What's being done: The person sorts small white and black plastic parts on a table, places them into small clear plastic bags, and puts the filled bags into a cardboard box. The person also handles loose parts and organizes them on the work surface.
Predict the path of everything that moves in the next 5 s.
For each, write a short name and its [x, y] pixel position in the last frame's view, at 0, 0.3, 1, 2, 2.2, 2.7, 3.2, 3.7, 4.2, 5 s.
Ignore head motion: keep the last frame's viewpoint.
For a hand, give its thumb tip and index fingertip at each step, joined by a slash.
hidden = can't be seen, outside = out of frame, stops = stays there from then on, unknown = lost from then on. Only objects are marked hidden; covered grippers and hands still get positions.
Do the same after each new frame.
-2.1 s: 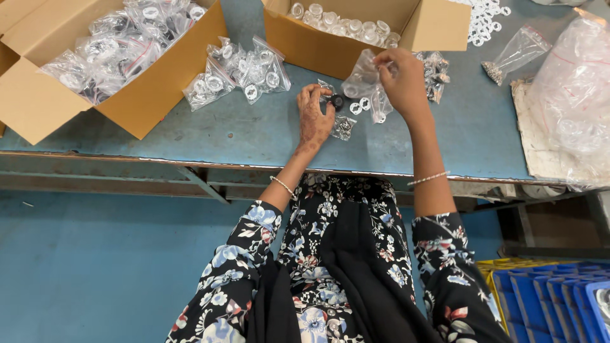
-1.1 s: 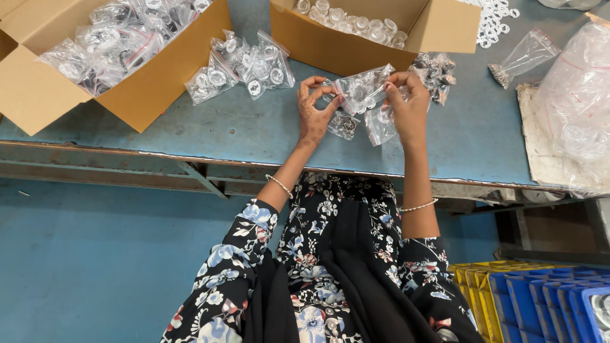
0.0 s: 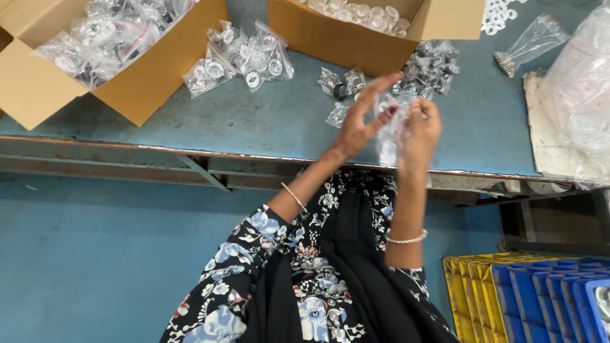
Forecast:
clear zip bag: [393, 124] [338, 110] hidden [309, 150] [306, 138] [311, 145] [313, 151] [306, 153] [322, 168] [309, 152]
clear zip bag of parts: [253, 70] [253, 70] [254, 64] [355, 167] [356, 158] [337, 147] [337, 155] [336, 157] [341, 148] [335, 149]
left hand: [394, 112]/[397, 79] [335, 115]/[343, 98] [279, 67]/[263, 51] [330, 160]/[331, 155] [330, 152]/[324, 154] [331, 157]/[331, 157] [333, 160]/[331, 167] [330, 162]/[325, 170] [343, 176]/[333, 174] [332, 162]/[329, 164]
right hand: [416, 107]/[416, 105] [353, 98]/[351, 93] [333, 129]/[325, 125] [359, 165]/[342, 165] [366, 151]/[354, 158] [336, 153]/[332, 161] [346, 153]/[342, 171] [345, 154]/[346, 170] [344, 148]/[344, 161] [338, 149]/[335, 156]

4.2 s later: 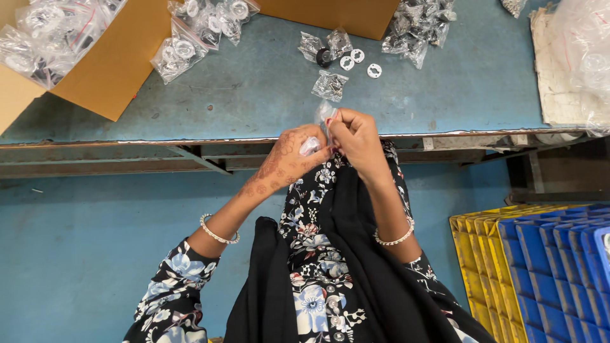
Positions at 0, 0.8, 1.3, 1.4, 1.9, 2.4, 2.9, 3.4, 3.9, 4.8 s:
clear zip bag: [309, 146] [293, 129] [293, 129] [292, 128] [290, 126] [291, 136] [289, 132] [288, 133] [298, 143] [288, 132]
clear zip bag of parts: [326, 122] [321, 123] [320, 136] [318, 138] [317, 130] [317, 132] [316, 136] [316, 136] [321, 125] [321, 142]
left hand: [331, 152]/[321, 151] [320, 137]/[317, 140] [314, 133]/[315, 140] [311, 132]/[314, 141] [315, 123]/[318, 134] [320, 138]/[319, 141] [318, 136]/[318, 141] [314, 135]/[316, 140] [320, 143]/[318, 148] [314, 139]/[316, 149]
right hand: [330, 121]/[332, 135] [323, 123]/[322, 130] [336, 121]/[335, 136] [334, 125]/[335, 141] [329, 124]/[327, 137] [330, 126]/[331, 140] [335, 129]/[335, 144] [330, 126]/[330, 142] [333, 134]/[328, 143] [336, 141]/[335, 152]

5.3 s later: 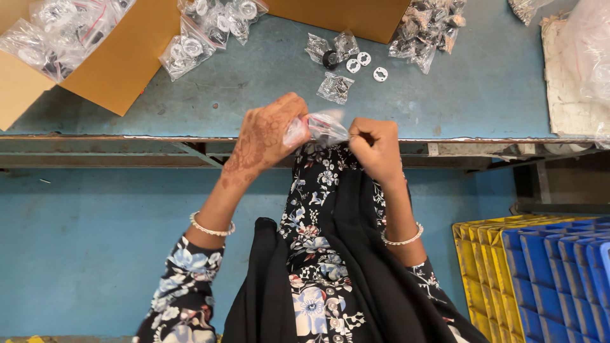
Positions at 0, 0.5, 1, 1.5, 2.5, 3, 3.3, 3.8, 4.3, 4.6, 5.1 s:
clear zip bag: [295, 132] [290, 71] [307, 77] [297, 88] [241, 73] [189, 63] [269, 129] [296, 130] [283, 120] [277, 119] [262, 113]
clear zip bag of parts: [326, 128] [329, 79] [380, 63] [383, 22] [257, 75] hidden hidden hidden hidden hidden hidden
clear zip bag of parts: [185, 52] [185, 52] [185, 52] [185, 52] [185, 52] [184, 53] [267, 100] [308, 142] [307, 138] [306, 137] [297, 135]
left hand: [308, 125]/[299, 119] [317, 67]/[318, 78] [323, 74]/[331, 79] [310, 82]/[316, 81] [249, 59]/[252, 55] [191, 57]/[185, 56] [276, 119]/[268, 114] [302, 128]/[304, 120] [308, 132]/[305, 136] [307, 133]/[303, 136] [291, 122]/[291, 129]
right hand: [355, 137]/[358, 146] [371, 98]/[339, 96] [407, 82]/[396, 80] outside [274, 113]/[268, 99] [301, 107]/[298, 105] [291, 107]/[289, 96] [316, 124]/[316, 119] [308, 125]/[313, 132] [316, 123]/[311, 134] [313, 135]/[317, 147]

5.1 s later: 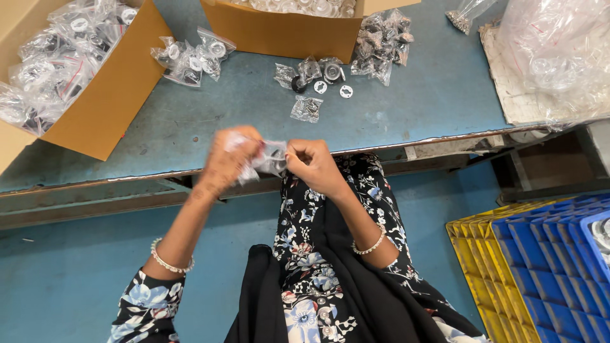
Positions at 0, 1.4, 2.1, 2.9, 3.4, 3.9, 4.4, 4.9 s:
clear zip bag: [235, 143] [285, 95] [291, 104] [286, 103] [278, 102] [270, 99] [373, 54] [245, 90]
clear zip bag of parts: [268, 158] [325, 91] [310, 67] [313, 60] [304, 74] [297, 90] [378, 50] hidden
left hand: [264, 148]/[265, 154] [302, 97]/[297, 100] [304, 101]/[301, 96] [301, 94]/[301, 86] [297, 92]/[296, 85] [288, 95]/[293, 89] [290, 47]/[288, 51] [229, 81]/[254, 81]
right hand: [286, 156]/[292, 167] [357, 100]/[346, 99] [323, 56]/[325, 45] [330, 38]/[332, 38] [330, 52]/[327, 53] [315, 75]/[312, 74] [412, 41]/[409, 43] [238, 115]/[232, 99]

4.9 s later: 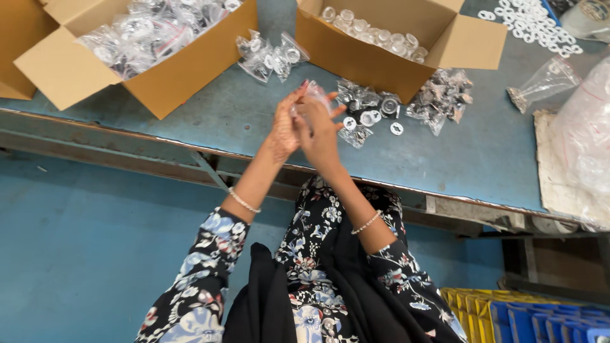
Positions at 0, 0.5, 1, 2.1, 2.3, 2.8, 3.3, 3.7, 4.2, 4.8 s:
clear zip bag: [310, 99] [243, 100] [271, 123] [315, 140] [315, 140] [325, 155] [324, 121] [334, 93] [323, 104] [318, 103]
clear zip bag of parts: [291, 54] [277, 55] [310, 117] [323, 132] [332, 139] [338, 138] [350, 130] [384, 96] [376, 68] [374, 64]
left hand: [297, 87]/[317, 93] [250, 88]/[250, 88] [292, 115]/[296, 110] [337, 150]/[331, 151] [335, 156]/[329, 154] [334, 150]/[327, 147] [342, 120]/[335, 122] [352, 93]/[351, 98] [335, 102]/[332, 100] [335, 95]/[332, 84]
right hand: [297, 119]/[298, 103] [277, 76]/[277, 46] [324, 117]/[327, 110] [338, 146]/[333, 146] [344, 146]/[338, 149] [347, 151]/[347, 157] [360, 144]/[343, 142] [410, 107]/[400, 104] [398, 51]/[402, 50] [406, 51]/[405, 57]

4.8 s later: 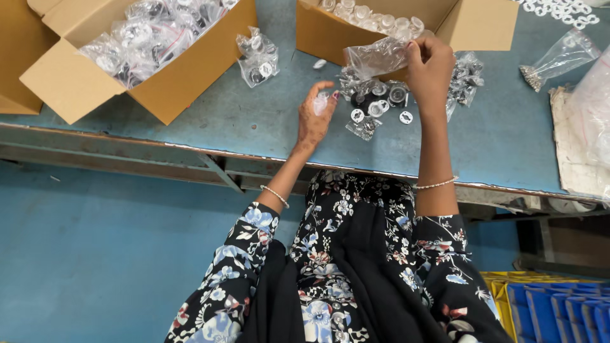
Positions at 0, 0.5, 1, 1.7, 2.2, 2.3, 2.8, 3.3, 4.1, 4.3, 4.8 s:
clear zip bag: [320, 103] [221, 108] [223, 112] [292, 121] [302, 128] [308, 133] [320, 150] [319, 160] [306, 156] [313, 161] [305, 154]
clear zip bag of parts: [377, 58] [237, 99] hidden hidden hidden hidden hidden hidden hidden hidden hidden
clear zip bag of parts: [259, 69] [259, 69] [263, 78] [331, 137] [319, 134] [318, 133] [324, 139] [325, 144] [324, 154] [323, 151] [330, 156]
white slotted plastic disc: [319, 64] [278, 80] [298, 90] [326, 104] stops
left hand: [338, 93]/[334, 82] [236, 94]/[231, 95] [238, 103]/[233, 97] [311, 122]/[313, 118] [321, 151]/[318, 148] [328, 153]/[323, 152] [336, 162]/[336, 159] [331, 166]/[325, 164] [326, 163]/[326, 161] [328, 169]/[330, 164] [328, 156]/[329, 158]
right hand: [412, 42]/[411, 48] [281, 80]/[278, 70] [273, 94]/[269, 77] [333, 128]/[328, 124] [345, 138]/[353, 130] [336, 150]/[337, 143] [342, 156]/[337, 155] [343, 161]/[339, 167] [340, 160]/[334, 170] [335, 159]/[331, 172] [344, 158]/[341, 169]

